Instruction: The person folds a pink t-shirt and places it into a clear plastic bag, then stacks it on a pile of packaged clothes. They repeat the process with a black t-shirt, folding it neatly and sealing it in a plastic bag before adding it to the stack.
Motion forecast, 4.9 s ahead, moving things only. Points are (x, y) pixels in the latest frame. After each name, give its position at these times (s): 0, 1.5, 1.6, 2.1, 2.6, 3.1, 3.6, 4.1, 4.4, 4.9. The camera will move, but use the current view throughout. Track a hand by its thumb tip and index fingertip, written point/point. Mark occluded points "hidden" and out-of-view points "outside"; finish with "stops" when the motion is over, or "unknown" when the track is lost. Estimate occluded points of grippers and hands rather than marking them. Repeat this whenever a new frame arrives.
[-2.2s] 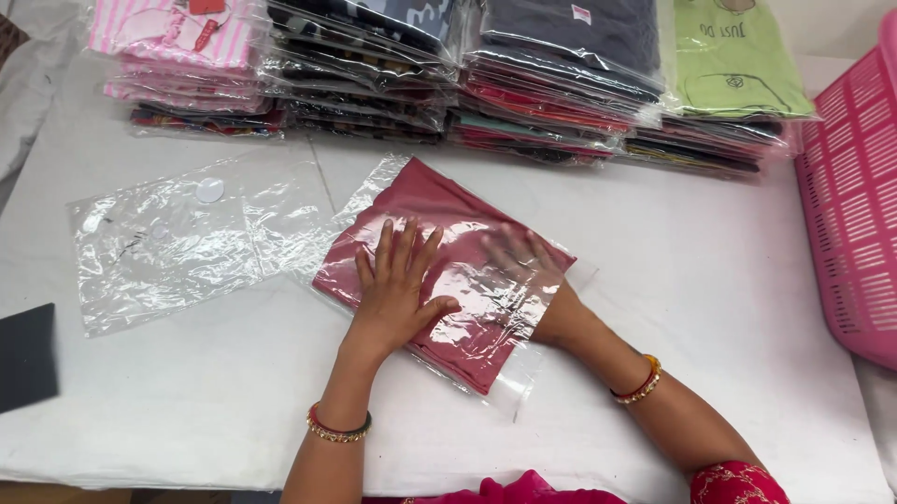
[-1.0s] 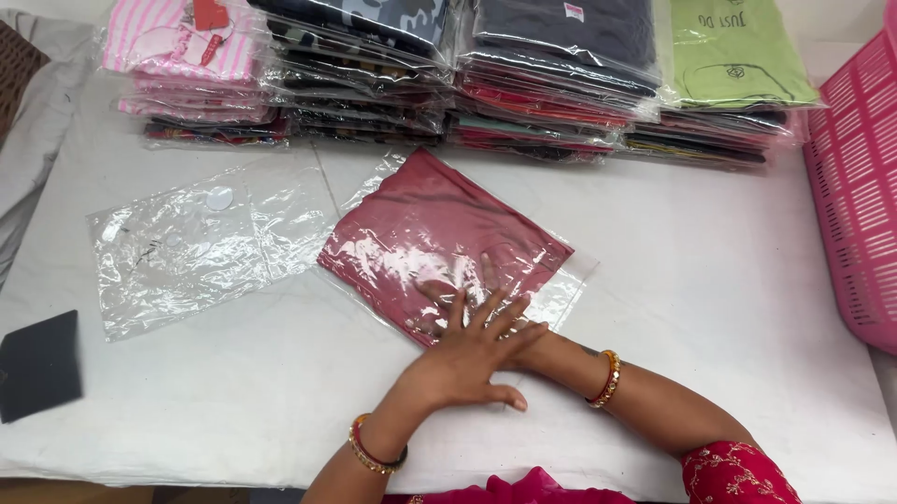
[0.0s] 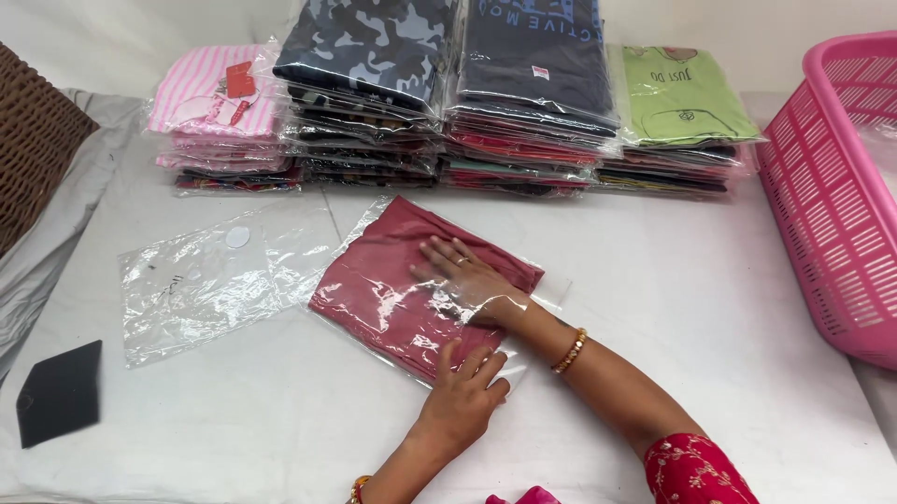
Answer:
pink t-shirt in clear plastic bag: (425, 290) (416, 288) (417, 286) (410, 288) (443, 282) (446, 278) (431, 288) (422, 291) (424, 287) (417, 292)
left hand: (503, 399)/(501, 386) (496, 418)/(488, 424) (494, 419)/(490, 426) (491, 421)/(484, 421) (520, 433)/(515, 423) (516, 453)/(505, 406) (475, 445)/(480, 430) (489, 399)/(469, 345) (439, 331)/(416, 293) (441, 331)/(385, 303)
right hand: (432, 304)/(410, 264) (347, 315)/(311, 298) (345, 314)/(307, 300) (371, 328)/(345, 301) (473, 311)/(471, 262) (470, 350)/(477, 288) (405, 393)/(387, 351) (465, 344)/(454, 298) (442, 317)/(434, 273) (425, 339)/(422, 282)

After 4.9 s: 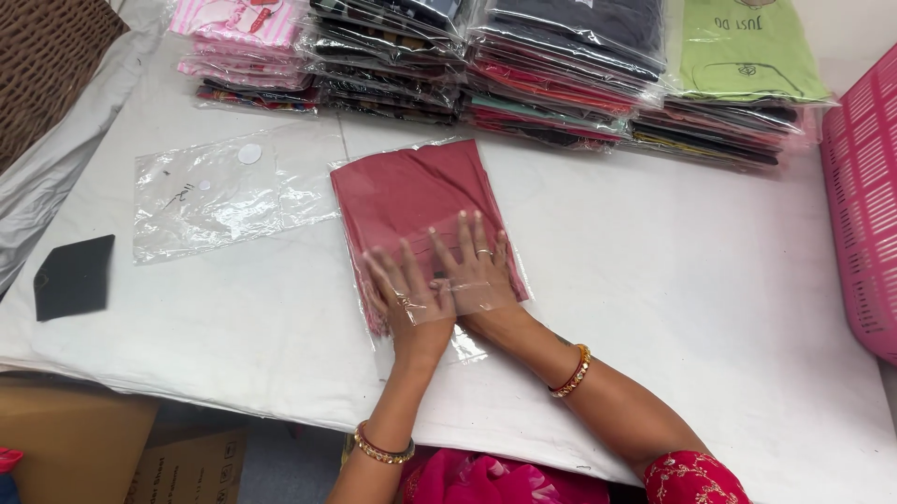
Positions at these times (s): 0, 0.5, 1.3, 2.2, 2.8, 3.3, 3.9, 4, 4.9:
pink t-shirt in clear plastic bag: (428, 238) (429, 244) (434, 253) (448, 281) (441, 273) (448, 263) (453, 249) (454, 251) (446, 251)
left hand: (446, 280)/(394, 244) (445, 265)/(381, 231) (463, 325)/(427, 279) (454, 458)/(438, 393) (374, 422)/(413, 393) (376, 352)/(385, 349) (388, 377)/(395, 362) (387, 376)/(390, 367) (386, 331)/(396, 317)
right hand: (431, 287)/(434, 229) (433, 281)/(438, 229) (449, 316)/(442, 266) (512, 411)/(506, 370) (574, 366)/(534, 356) (555, 324)/(548, 322) (548, 359)/(551, 350) (547, 357)/(555, 350) (529, 330)/(515, 314)

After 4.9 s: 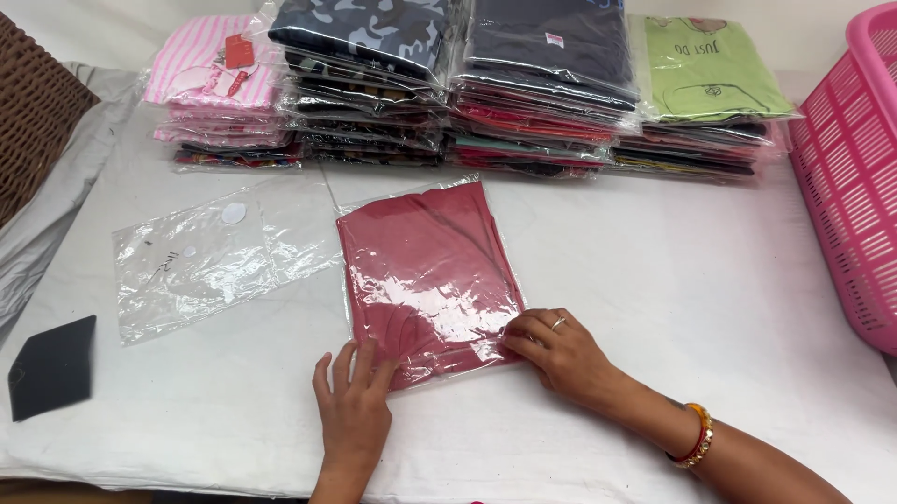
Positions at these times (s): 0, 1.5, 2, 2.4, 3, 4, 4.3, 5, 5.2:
pink t-shirt in clear plastic bag: (430, 283) (434, 285) (432, 288) (429, 287) (442, 287) (444, 282) (452, 291) (443, 276) (464, 305)
left hand: (379, 372)/(387, 356) (403, 282)/(389, 238) (373, 404)/(339, 345) (370, 409)/(370, 374) (350, 385)/(355, 378) (392, 408)/(386, 379) (390, 378)/(363, 347) (394, 362)/(360, 322) (384, 365)/(354, 309)
right hand: (522, 352)/(506, 338) (461, 262)/(455, 229) (537, 352)/(530, 312) (537, 360)/(524, 327) (550, 336)/(546, 329) (564, 358)/(562, 341) (556, 342)/(550, 313) (526, 316)/(524, 283) (554, 338)/(544, 293)

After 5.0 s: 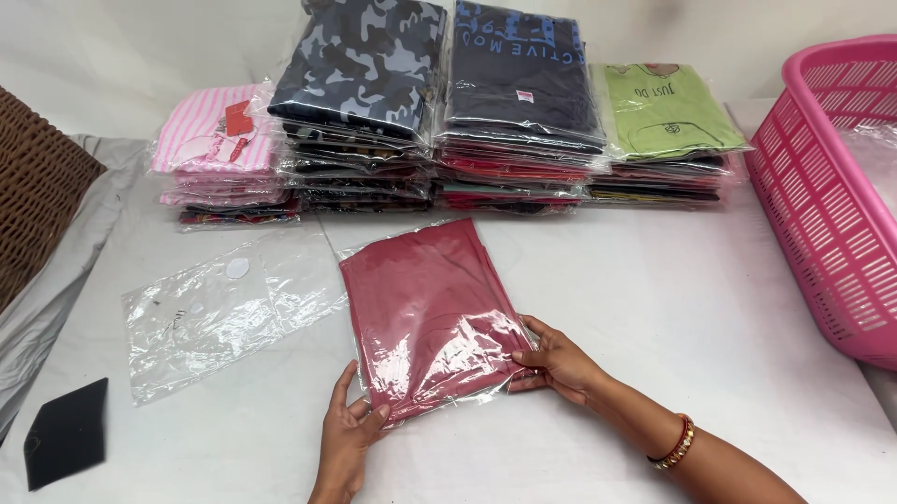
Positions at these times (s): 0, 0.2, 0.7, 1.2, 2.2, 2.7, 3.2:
pink t-shirt in clear plastic bag: (432, 319) (454, 348) outside (514, 79) (522, 57) (543, 70) (543, 70)
left hand: (389, 407)/(355, 369) (379, 412)/(347, 357) (413, 95)/(388, 9) (440, 133)/(436, 99) (510, 117)/(501, 90) (471, 225)/(471, 173) (336, 358)/(324, 317)
right hand: (514, 352)/(511, 319) (542, 373)/(531, 328) (644, 87)/(651, 9) (567, 141)/(583, 113) (514, 129)/(517, 98) (597, 217)/(597, 171) (528, 377)/(510, 324)

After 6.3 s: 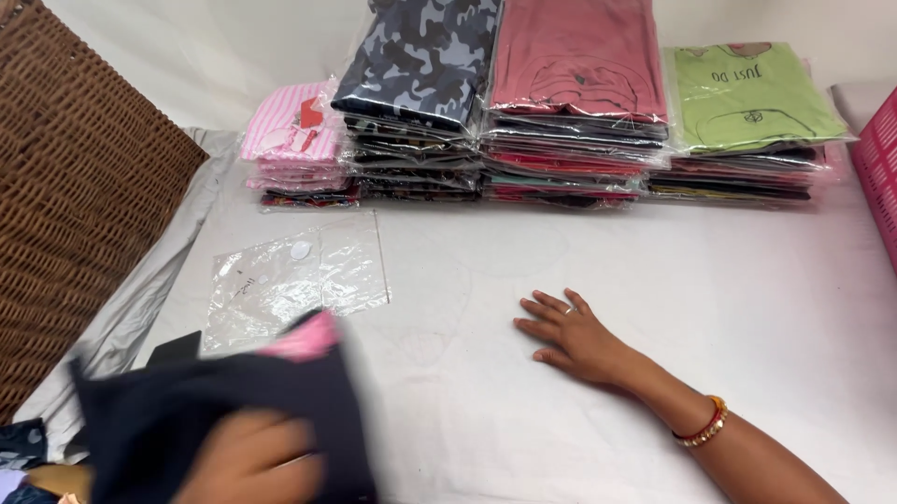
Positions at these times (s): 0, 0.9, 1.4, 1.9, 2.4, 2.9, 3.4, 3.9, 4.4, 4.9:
dark navy printed t-shirt: hidden (500, 348) (464, 251) (558, 256) (567, 308) (571, 382) (548, 292) (543, 300) (541, 298) (549, 289)
right hand: (535, 353)/(516, 318) (562, 319)/(564, 309) (661, 242)/(649, 232) (817, 293)/(793, 277) (791, 375)/(767, 359) outside (723, 221)/(728, 205) (726, 407)/(698, 362) (717, 375)/(719, 369) (698, 331)/(701, 286)

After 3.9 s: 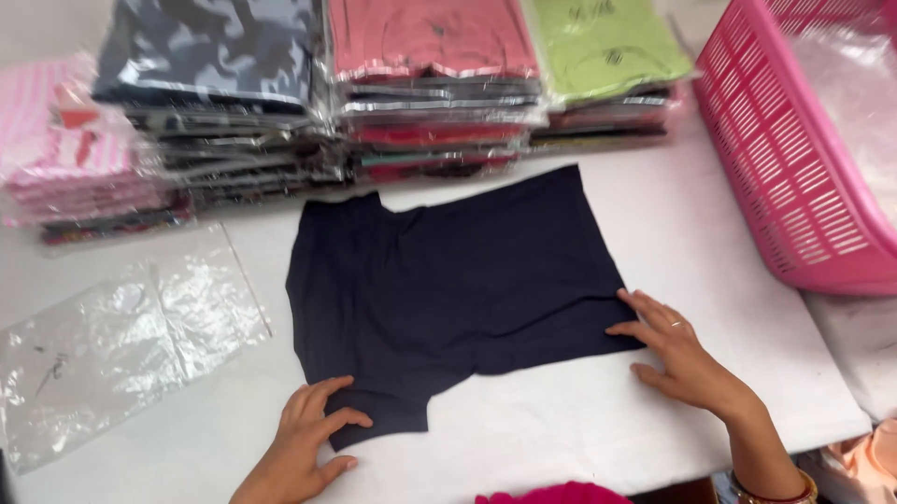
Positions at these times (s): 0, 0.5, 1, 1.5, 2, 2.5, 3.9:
dark navy printed t-shirt: (455, 291) (454, 292) (460, 277) (461, 274) (454, 292) (471, 281) (470, 292)
left hand: (356, 456)/(367, 419) (331, 433)/(328, 425) (336, 355)/(316, 293) (329, 377)/(324, 303) (315, 400)/(321, 342) (337, 232)/(317, 200) (313, 290)/(327, 278)
right hand: (633, 370)/(607, 331) (626, 344)/(629, 339) (605, 301)/(603, 255) (625, 306)/(611, 267) (629, 320)/(621, 295) (563, 210)/(562, 179) (607, 230)/(595, 222)

